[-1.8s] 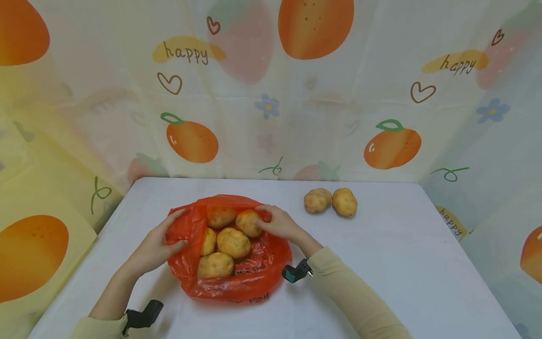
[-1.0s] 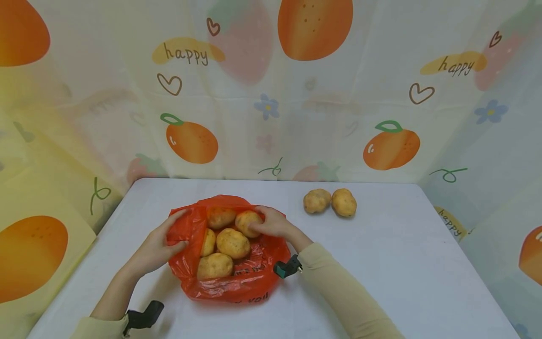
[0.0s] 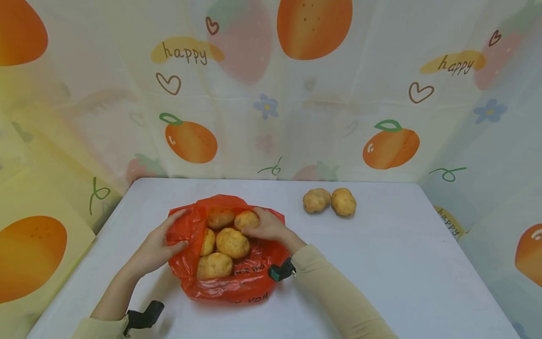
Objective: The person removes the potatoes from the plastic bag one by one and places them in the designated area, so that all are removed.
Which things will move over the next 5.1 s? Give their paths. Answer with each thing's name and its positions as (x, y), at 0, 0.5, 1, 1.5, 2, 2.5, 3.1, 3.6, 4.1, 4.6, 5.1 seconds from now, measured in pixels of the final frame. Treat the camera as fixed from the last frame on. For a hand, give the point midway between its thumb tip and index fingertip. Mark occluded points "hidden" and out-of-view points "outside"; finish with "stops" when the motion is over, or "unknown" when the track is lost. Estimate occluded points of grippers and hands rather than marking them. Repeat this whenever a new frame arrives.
yellow-brown potato: (247, 223) (248, 223) (250, 222) (251, 223) (253, 223) (264, 221) (285, 220) (308, 216) (334, 211) (356, 204) (364, 199)
right hand: (240, 220) (241, 220) (243, 219) (245, 219) (246, 219) (257, 219) (280, 219) (304, 215) (330, 210) (352, 201) (361, 196)

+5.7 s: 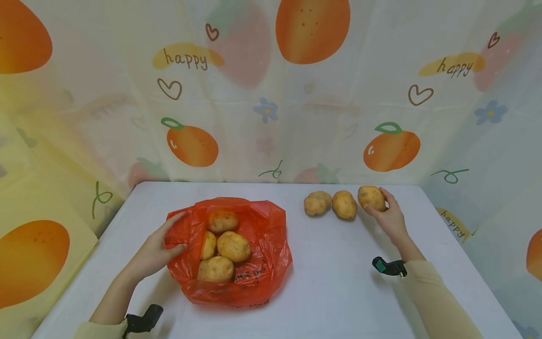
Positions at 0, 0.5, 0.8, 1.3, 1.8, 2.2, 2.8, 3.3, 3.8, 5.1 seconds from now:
right hand: (367, 196) (366, 196) (365, 198) (365, 200) (364, 201) (364, 200) (365, 200) (367, 199) (367, 198) (332, 191)

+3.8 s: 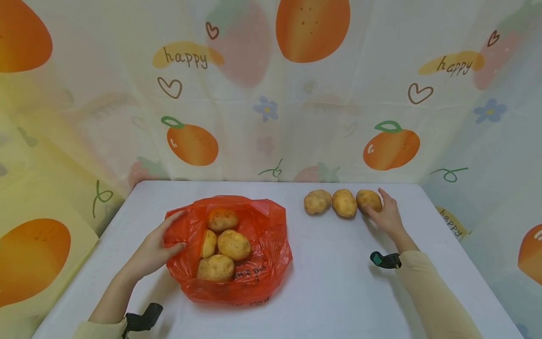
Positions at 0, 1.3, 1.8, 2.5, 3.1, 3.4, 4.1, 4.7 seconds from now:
right hand: (367, 197) (332, 190) (310, 195) (278, 206) (252, 216) (245, 221) (238, 226) (234, 228)

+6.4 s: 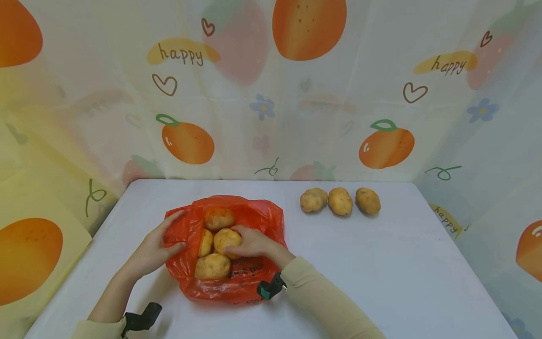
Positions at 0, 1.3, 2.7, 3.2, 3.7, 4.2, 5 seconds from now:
large yellow potato: (229, 243) (232, 236) (255, 229) (279, 227) (297, 227) (313, 225) (324, 225)
right hand: (222, 240) (227, 232) (249, 226) (274, 225) (293, 225) (307, 224) (318, 221)

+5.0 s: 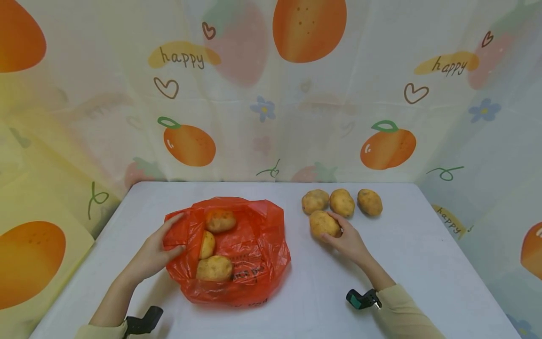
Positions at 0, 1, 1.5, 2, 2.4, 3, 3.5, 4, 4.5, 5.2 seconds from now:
right hand: (319, 223) (323, 220) (326, 220) (326, 219) (326, 219) (328, 219) (328, 218) (328, 213) (314, 209) (286, 211)

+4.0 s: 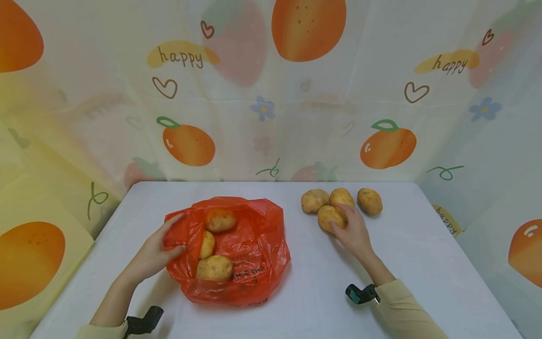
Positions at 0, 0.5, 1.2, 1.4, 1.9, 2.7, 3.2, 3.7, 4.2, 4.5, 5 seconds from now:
right hand: (327, 213) (314, 209) (286, 211) (274, 214) (252, 223) (223, 243) (213, 253) (209, 261) (204, 266) stops

